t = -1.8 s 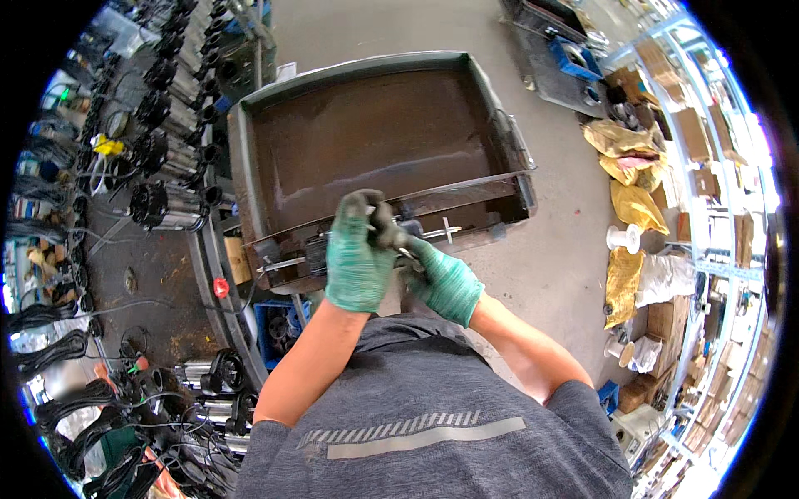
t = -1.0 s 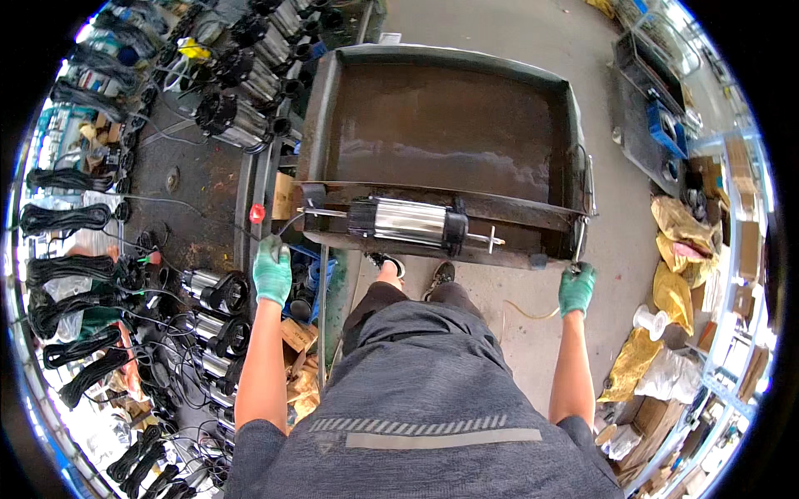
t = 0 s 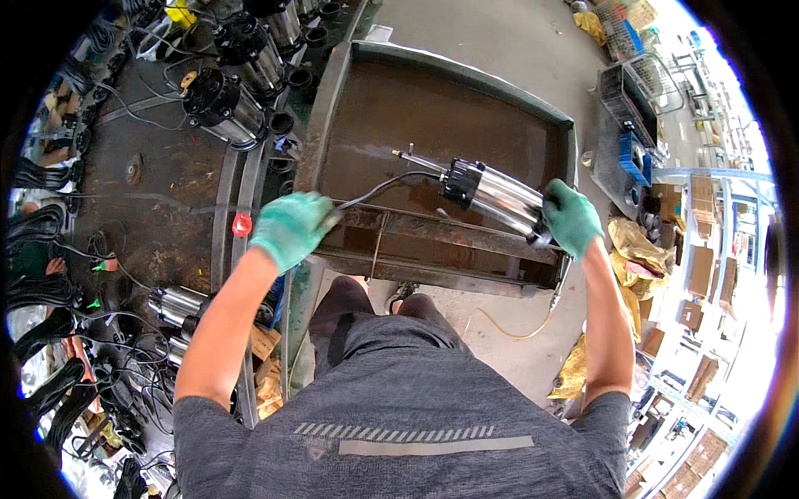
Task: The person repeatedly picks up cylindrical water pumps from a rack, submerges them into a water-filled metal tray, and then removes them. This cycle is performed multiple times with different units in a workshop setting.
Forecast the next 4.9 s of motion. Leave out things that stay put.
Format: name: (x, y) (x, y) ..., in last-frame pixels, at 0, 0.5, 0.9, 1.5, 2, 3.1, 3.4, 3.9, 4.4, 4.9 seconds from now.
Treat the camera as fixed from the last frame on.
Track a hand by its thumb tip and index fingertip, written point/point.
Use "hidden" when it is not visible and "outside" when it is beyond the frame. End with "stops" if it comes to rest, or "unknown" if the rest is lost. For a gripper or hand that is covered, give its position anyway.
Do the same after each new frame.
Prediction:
steel cylindrical water pump with black ends: (496, 200) (456, 174) (442, 169) stops
metal air valve tube: (418, 160) (395, 159) (380, 159) stops
left hand: (337, 216)/(323, 213) (365, 175)/(354, 186) (362, 178)/(350, 189) (355, 172)/(340, 181) (351, 170)/(336, 179) stops
right hand: (549, 202)/(550, 197) (495, 176)/(498, 168) (476, 173)/(480, 161) (455, 298)/(440, 248) (492, 306)/(478, 277) (537, 206)/(535, 219) stops

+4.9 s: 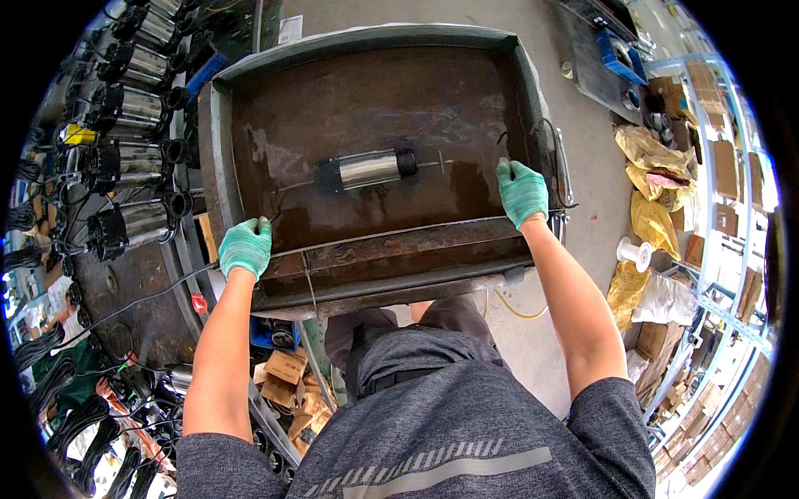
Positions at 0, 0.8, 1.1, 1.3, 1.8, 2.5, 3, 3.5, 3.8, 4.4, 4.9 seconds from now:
steel cylindrical water pump with black ends: (366, 170) (366, 170) (366, 170) (366, 170) (366, 170) (366, 170) (366, 170) (366, 170) (364, 171) (362, 172) (362, 210)
metal air valve tube: (295, 187) (295, 187) (295, 187) (295, 187) (295, 187) (295, 187) (295, 187) (295, 187) (294, 186) (297, 187) (253, 217)
left hand: (264, 217)/(259, 228) (264, 217)/(259, 228) (264, 217)/(259, 228) (263, 217)/(259, 228) (263, 217)/(259, 227) (265, 217)/(259, 227) (264, 216)/(261, 226) (269, 215)/(266, 228) (273, 215)/(269, 229) (274, 211)/(269, 221) (160, 259)/(173, 258)
right hand: (501, 161)/(507, 177) (501, 161)/(506, 177) (501, 161)/(506, 176) (501, 160)/(506, 176) (502, 161)/(506, 175) (502, 160)/(507, 176) (504, 160)/(509, 175) (503, 163)/(513, 169) (428, 164)/(447, 154) (413, 162)/(427, 132) (441, 186)/(448, 171)

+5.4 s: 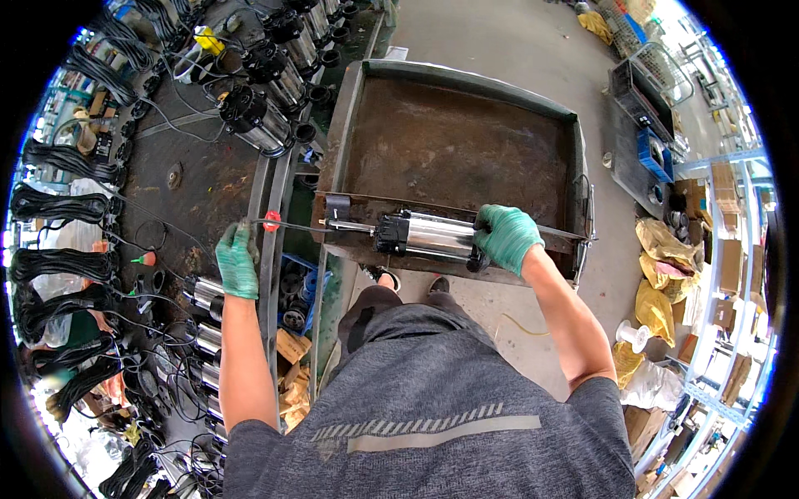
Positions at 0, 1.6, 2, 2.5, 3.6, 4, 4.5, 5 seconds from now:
metal air valve tube: (347, 226) (355, 228) (358, 225) (357, 226) (359, 228) (361, 230) (355, 230) (327, 211)
left hand: (245, 220)/(251, 229) (340, 243)/(345, 222) (344, 209)/(348, 221) (343, 219)/(347, 216) (346, 211)/(351, 224) (342, 219)/(345, 220) (332, 212)/(333, 232) (343, 218)/(340, 223)
right hand: (482, 232)/(483, 226) (468, 241)/(473, 231) (468, 241)/(472, 230) (467, 240)/(471, 227) (469, 241)/(473, 230) (476, 238)/(476, 231) (478, 237)/(477, 230) (470, 239)/(474, 226)

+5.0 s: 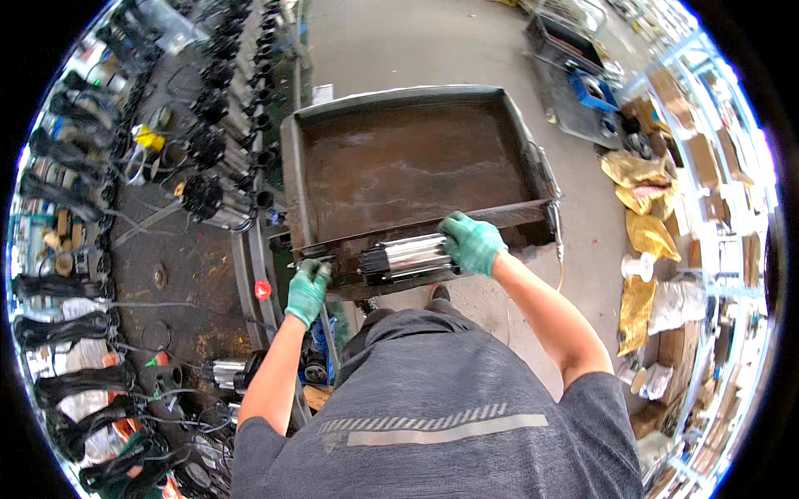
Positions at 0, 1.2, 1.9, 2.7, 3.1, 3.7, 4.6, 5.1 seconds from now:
steel cylindrical water pump with black ends: (408, 257) (409, 251) (414, 251) (396, 252) (392, 253) (473, 237) (473, 235) (431, 249)
metal T-handle rod: hidden (477, 250) (478, 248) (475, 250) (481, 239) (551, 222) hidden hidden
left hand: (329, 263)/(327, 268) (386, 283)/(365, 257) (388, 282)/(367, 255) (310, 310)/(296, 300) (304, 287)/(307, 292) (423, 269)/(407, 268) (448, 271)/(438, 265) (306, 268)/(307, 271)
right hand: (449, 243)/(448, 229) (480, 244)/(479, 250) (485, 258)/(485, 257) (483, 260)/(472, 255) (494, 243)/(488, 235) (554, 236)/(555, 230) (505, 232)/(507, 225) (490, 235)/(501, 226)

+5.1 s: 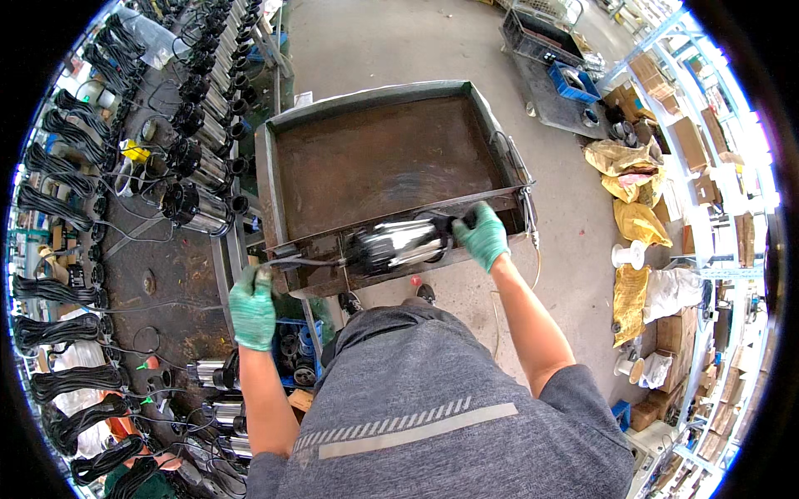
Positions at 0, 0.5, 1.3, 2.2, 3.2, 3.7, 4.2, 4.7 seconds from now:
steel cylindrical water pump with black ends: (399, 245) (412, 238) (446, 228) (212, 328) (208, 334) stops
steel cylindrical water pump with black ends: (198, 208) (198, 208) (198, 208) (198, 208) (204, 208) (273, 277) (383, 260) (375, 255)
left hand: (267, 267)/(270, 271) (289, 273)/(292, 266) (351, 274)/(343, 252) (135, 349)/(129, 341) (166, 192)/(180, 188) (163, 282)/(198, 292) (310, 262)/(324, 269) (349, 279)/(330, 267)
right hand: (455, 225)/(466, 215) (459, 226)/(466, 220) (455, 220)/(448, 206) (229, 324)/(231, 323) (377, 268)/(374, 268) (331, 270)/(326, 249) (425, 241)/(423, 225) (414, 235)/(418, 224)

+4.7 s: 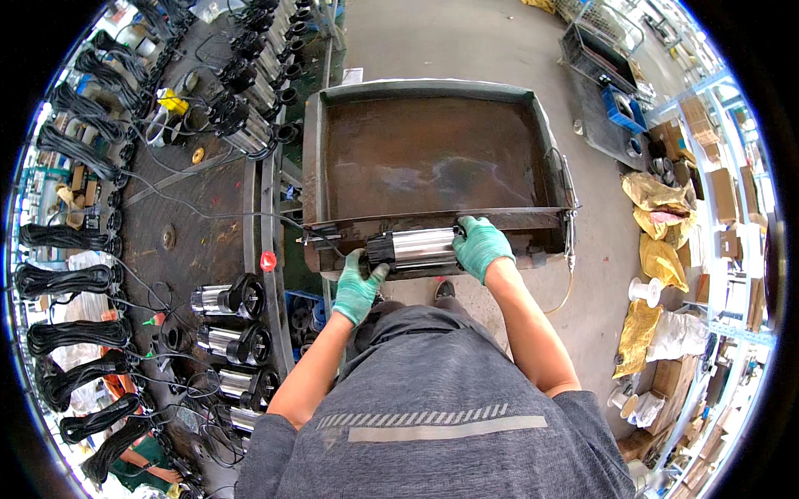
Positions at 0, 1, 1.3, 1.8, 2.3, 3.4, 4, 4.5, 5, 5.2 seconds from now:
metal T-handle rod: hidden (563, 231) (487, 251) (476, 243) (472, 246) (471, 247) (477, 247) stops
right hand: (462, 237)/(466, 227) (555, 242)/(558, 239) (502, 254)/(496, 247) (483, 239)/(476, 237) (480, 238)/(482, 237) (479, 238)/(479, 239) (483, 229)/(480, 248) (484, 235)/(477, 242) (486, 241)/(485, 235) (496, 254)/(487, 238)

